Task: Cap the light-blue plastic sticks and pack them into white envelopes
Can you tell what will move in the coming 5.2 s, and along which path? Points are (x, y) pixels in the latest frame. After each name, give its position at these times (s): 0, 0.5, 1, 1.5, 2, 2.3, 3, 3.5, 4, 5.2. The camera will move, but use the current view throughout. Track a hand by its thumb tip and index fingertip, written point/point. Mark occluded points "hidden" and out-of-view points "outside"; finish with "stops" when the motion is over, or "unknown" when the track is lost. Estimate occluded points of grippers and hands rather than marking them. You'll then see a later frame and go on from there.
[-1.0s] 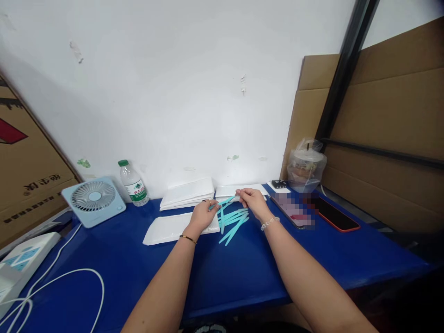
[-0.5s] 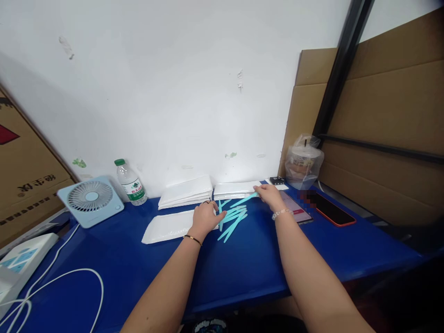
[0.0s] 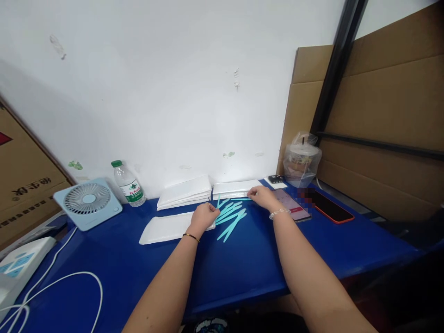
light-blue plastic stick: hidden (207, 195) (201, 195) (202, 194) (205, 194) (203, 194) (248, 197) hidden hidden hidden
light-blue plastic stick: hidden hidden hidden hidden hidden hidden hidden hidden (223, 198) (240, 197)
left hand: (217, 211)/(214, 214) (210, 197)/(207, 200) (204, 194)/(201, 197) (205, 194)/(202, 197) (207, 194)/(204, 197) (205, 194)/(202, 197) (209, 216)/(209, 207) (214, 211)/(213, 213) (215, 204)/(214, 205) (222, 214)/(218, 212)
right hand: (251, 196)/(248, 197) (223, 201)/(224, 201) (228, 191)/(228, 195) (228, 191)/(228, 193) (224, 196)/(224, 194) (227, 194)/(227, 192) (261, 190)/(260, 191) (239, 197)/(237, 195) (241, 189)/(240, 187) (252, 192)/(250, 190)

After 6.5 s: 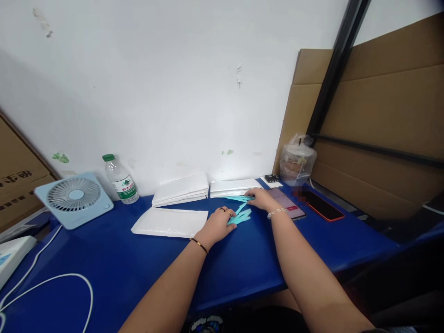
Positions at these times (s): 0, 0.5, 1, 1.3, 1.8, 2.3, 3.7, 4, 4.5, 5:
left hand: (236, 226)/(236, 218) (237, 225)/(232, 210) (223, 211)/(217, 200) (210, 205)/(206, 197) (214, 211)/(213, 211) (211, 208)/(210, 209) (221, 213)/(219, 214) (213, 207)/(212, 209) (219, 212)/(217, 213) (217, 217)/(213, 216)
right hand: (249, 204)/(245, 198) (242, 222)/(234, 201) (227, 235)/(223, 206) (222, 228)/(220, 206) (235, 205)/(234, 203) (246, 200)/(248, 201) (239, 211)/(242, 210) (246, 202)/(250, 202) (241, 210)/(243, 210) (240, 206)/(242, 206)

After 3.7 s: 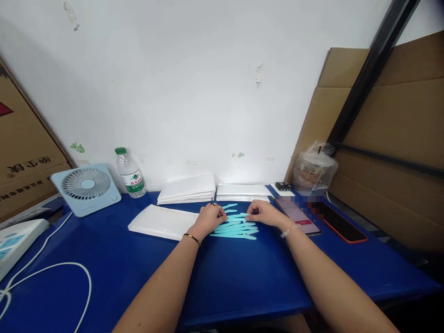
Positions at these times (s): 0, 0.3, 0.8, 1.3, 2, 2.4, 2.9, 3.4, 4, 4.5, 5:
left hand: (226, 218)/(224, 219) (219, 211)/(217, 212) (224, 217)/(222, 217) (222, 222)/(218, 221) (223, 211)/(222, 210) (230, 221)/(227, 224) (228, 217)/(226, 216) (222, 214)/(222, 217) (233, 228)/(228, 228) (225, 214)/(220, 214) (237, 223)/(231, 209)
right hand: (246, 218)/(249, 217) (254, 210)/(258, 209) (248, 218)/(250, 218) (247, 213)/(249, 214) (253, 212)/(255, 212) (249, 220)/(251, 221) (249, 230)/(252, 227) (253, 212)/(256, 214) (253, 228)/(256, 227) (256, 213)/(259, 215) (249, 240)/(251, 236)

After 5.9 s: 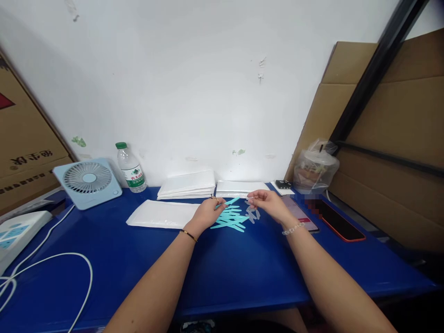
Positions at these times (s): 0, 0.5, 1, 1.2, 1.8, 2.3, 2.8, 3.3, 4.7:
light-blue plastic stick: (230, 202) (232, 206) (244, 230) (244, 239) (233, 240) stops
light-blue plastic stick: hidden hidden hidden hidden hidden (237, 210) (232, 233) stops
left hand: (227, 204)/(226, 209) (231, 208)/(231, 211) (239, 233)/(237, 231) (238, 237)/(235, 233) (226, 219)/(224, 220) (227, 216)/(224, 217) (228, 223)/(225, 221) (224, 213)/(222, 212) (229, 220)/(225, 219)
right hand: (249, 200)/(249, 199) (245, 201)/(245, 204) (252, 205)/(253, 207) (255, 213)/(255, 214) (256, 200)/(255, 200) (248, 200)/(252, 206) (251, 219)/(253, 218) (251, 202)/(255, 201) (245, 208)/(247, 208)

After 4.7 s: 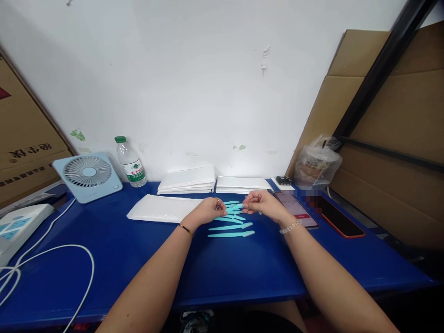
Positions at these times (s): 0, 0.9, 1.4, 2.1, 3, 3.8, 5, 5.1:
left hand: (228, 215)/(225, 214) (219, 219)/(220, 217) (219, 213)/(218, 213) (225, 220)/(224, 218) (221, 210)/(220, 211) stops
right hand: (245, 204)/(247, 203) (249, 202)/(255, 201) (249, 203)/(248, 202) (256, 200)/(255, 201) (245, 210)/(244, 209) (249, 208)/(246, 206) (248, 195)/(250, 194) (247, 196)/(250, 195)

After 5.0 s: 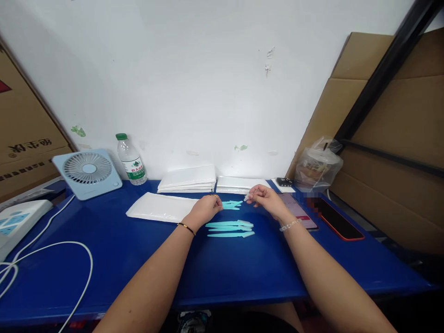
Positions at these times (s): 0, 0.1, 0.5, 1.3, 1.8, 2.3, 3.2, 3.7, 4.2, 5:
light-blue plastic stick: (230, 203) (232, 202) (233, 208) (230, 217) (230, 217) (230, 217) hidden hidden hidden hidden
light-blue plastic stick: hidden hidden hidden hidden (229, 200) (233, 200) (230, 216) (230, 216) (230, 216) hidden
light-blue plastic stick: hidden hidden hidden hidden hidden hidden (227, 202) (228, 201) (232, 202) (233, 211)
right hand: (249, 196)/(251, 194) (248, 196)/(251, 196) (244, 202)/(245, 202) (251, 197)/(250, 199) (249, 196)/(250, 195) (246, 201)/(246, 199) (256, 198)/(257, 199) (249, 200)/(250, 201) (244, 206)/(243, 205) (259, 199)/(258, 200)

